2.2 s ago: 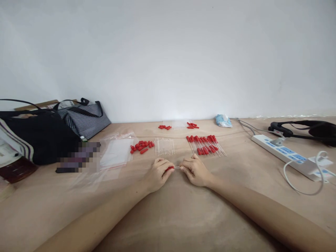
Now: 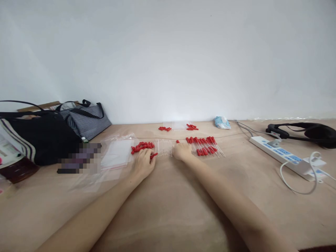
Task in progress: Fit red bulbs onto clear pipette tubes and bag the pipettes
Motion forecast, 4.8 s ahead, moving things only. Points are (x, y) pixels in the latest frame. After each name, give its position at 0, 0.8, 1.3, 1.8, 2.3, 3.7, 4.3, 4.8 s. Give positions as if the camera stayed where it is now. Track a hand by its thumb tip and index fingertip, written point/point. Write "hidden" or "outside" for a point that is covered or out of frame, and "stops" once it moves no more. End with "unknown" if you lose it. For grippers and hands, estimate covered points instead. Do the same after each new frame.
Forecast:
red rubber bulb: (177, 141) (177, 141) (177, 141) (177, 141) (177, 141) (177, 141) (182, 141) (185, 139)
red rubber bulb: (153, 155) (166, 162) (164, 163) (165, 163) (167, 165) (185, 140) stops
left hand: (154, 156)/(154, 156) (170, 164)/(171, 165) (170, 164)/(172, 166) (171, 165)/(173, 166) (172, 167)/(174, 169) (151, 160)/(152, 157) stops
right hand: (176, 150)/(176, 151) (188, 165)/(183, 164) (183, 169)/(180, 169) (182, 168)/(179, 170) (183, 167)/(180, 169) (187, 145)/(187, 146) (187, 146)/(186, 150) (188, 147)/(187, 150)

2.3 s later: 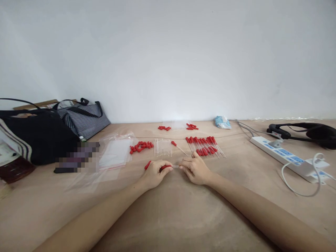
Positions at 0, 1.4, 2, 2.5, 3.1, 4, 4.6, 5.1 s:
red rubber bulb: (174, 143) (174, 143) (181, 141) (185, 140) (172, 142) stops
red rubber bulb: (165, 167) (184, 140) stops
clear pipette tube: (177, 167) hidden hidden hidden hidden (186, 148) stops
red rubber bulb: (148, 165) (149, 163) (150, 163) (149, 163) (151, 163) (163, 162) (167, 165) (168, 169)
clear pipette tube: hidden hidden hidden hidden hidden (182, 161) (177, 165) (177, 169)
left hand: (171, 168)/(174, 170) (150, 161)/(151, 157) (150, 161)/(152, 157) (151, 161)/(152, 158) (152, 161)/(150, 164) (165, 164)/(167, 164) (169, 166)/(172, 165) (171, 170)/(172, 173)
right hand: (182, 168)/(180, 170) (187, 145)/(186, 146) (186, 146)/(186, 150) (188, 147)/(186, 150) (174, 146)/(178, 148) (189, 166)/(184, 164) (184, 169)/(177, 166) (186, 169)/(177, 168)

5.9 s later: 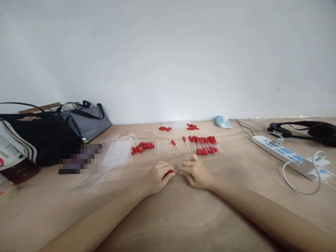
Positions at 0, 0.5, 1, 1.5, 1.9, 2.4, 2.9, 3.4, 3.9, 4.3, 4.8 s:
red rubber bulb: (170, 172) (181, 146) (187, 140) hidden hidden hidden hidden hidden hidden hidden hidden
clear pipette tube: (178, 171) (187, 153) hidden hidden hidden hidden hidden hidden hidden hidden hidden
red rubber bulb: hidden hidden hidden hidden (157, 154) (165, 166) (167, 164) (169, 163) (169, 170) stops
clear pipette tube: hidden hidden hidden hidden hidden (184, 153) (181, 162) (179, 164) (179, 168) (179, 169) (178, 171)
left hand: (174, 173)/(174, 176) (162, 159)/(163, 152) (145, 151)/(144, 147) (150, 146)/(152, 145) (157, 155)/(162, 153) (165, 166)/(163, 167) (167, 163)/(169, 165) (170, 165)/(173, 166) (172, 170)/(175, 173) stops
right hand: (182, 172)/(177, 173) (189, 155)/(188, 158) (187, 141)/(189, 144) (171, 146)/(173, 149) (175, 146)/(175, 148) (191, 154)/(188, 155) (187, 163)/(184, 165) (186, 167)/(181, 167) (184, 169)/(180, 168) (185, 169)/(181, 171) (182, 171)/(180, 173)

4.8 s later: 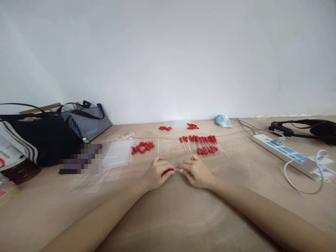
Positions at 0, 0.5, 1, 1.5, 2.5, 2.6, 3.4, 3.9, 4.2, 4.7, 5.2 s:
red rubber bulb: (169, 170) (189, 142) (189, 138) hidden hidden hidden hidden hidden hidden hidden hidden
clear pipette tube: (178, 170) (194, 147) hidden hidden hidden hidden hidden hidden hidden hidden hidden
pile of red rubber bulbs: (143, 147) (143, 147) (143, 147) (146, 145) (161, 152) stops
red rubber bulb: hidden hidden hidden hidden hidden hidden (168, 155) (168, 164) (167, 166) (167, 170) (167, 172)
clear pipette tube: hidden hidden hidden hidden hidden hidden (190, 153) (180, 164) (178, 166) (176, 169) (177, 170)
left hand: (173, 171)/(174, 173) (153, 155)/(152, 149) (145, 152)/(142, 144) (152, 143)/(151, 142) (154, 150)/(156, 148) (161, 151)/(161, 150) (166, 158)/(167, 155) (168, 167)/(172, 164) (170, 168)/(171, 167) (170, 170)/(172, 172) (171, 173)/(173, 175)
right hand: (181, 170)/(180, 172) (194, 149)/(193, 145) (188, 142)/(190, 144) (167, 146)/(171, 148) (183, 148)/(185, 149) (183, 149)/(186, 150) (198, 158)/(191, 155) (188, 166)/(184, 167) (184, 170)/(181, 170) stops

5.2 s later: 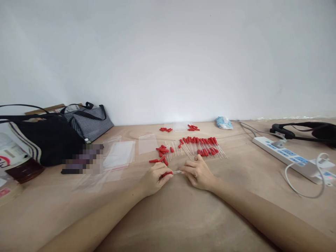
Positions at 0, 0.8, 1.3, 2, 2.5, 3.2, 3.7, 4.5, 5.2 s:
red rubber bulb: (167, 174) (167, 168) (193, 140) hidden hidden hidden hidden hidden hidden
clear pipette tube: hidden hidden hidden hidden hidden (184, 165) (181, 170) (180, 174) (179, 175)
left hand: (171, 174)/(173, 176) (169, 169)/(172, 165) (160, 162)/(161, 160) (162, 161)/(162, 156) (182, 146)/(178, 147) (169, 176)/(172, 167) (170, 171)/(171, 172) (173, 175)/(175, 178) (174, 176)/(176, 177)
right hand: (184, 172)/(179, 173) (181, 173)/(176, 172) (197, 144)/(195, 143) (187, 152)/(190, 154) (190, 152)/(192, 153) (191, 168)/(188, 170) (188, 172)/(186, 173) (187, 175)/(183, 176) (183, 178)/(183, 180)

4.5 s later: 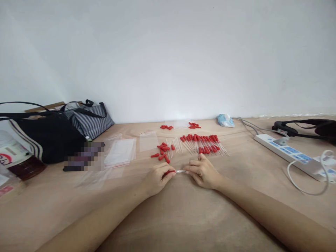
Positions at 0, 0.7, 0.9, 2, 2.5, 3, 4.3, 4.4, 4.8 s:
red rubber bulb: (171, 172) (172, 171) (177, 159) hidden hidden hidden hidden hidden hidden
clear pipette tube: (181, 172) (180, 172) (187, 163) hidden hidden hidden hidden hidden hidden
red rubber bulb: hidden (167, 160) (167, 160) (166, 158) (168, 160) (171, 160) (169, 167) (169, 167) (175, 158)
clear pipette tube: hidden hidden hidden hidden (187, 158) (182, 161) (179, 167) (179, 167) (185, 163)
left hand: (174, 172)/(176, 175) (175, 173)/(177, 174) (169, 168)/(171, 160) (170, 162)/(163, 160) (168, 163)/(167, 162) (170, 163)/(173, 160) (174, 167)/(176, 169) (175, 168)/(176, 170) (170, 163)/(170, 154)
right hand: (188, 172)/(184, 173) (184, 175)/(184, 177) (191, 163)/(191, 166) (187, 147)/(189, 148) (192, 161)/(188, 158) (188, 165)/(182, 163) (183, 169)/(179, 171) (182, 169)/(178, 171) (187, 163)/(185, 164)

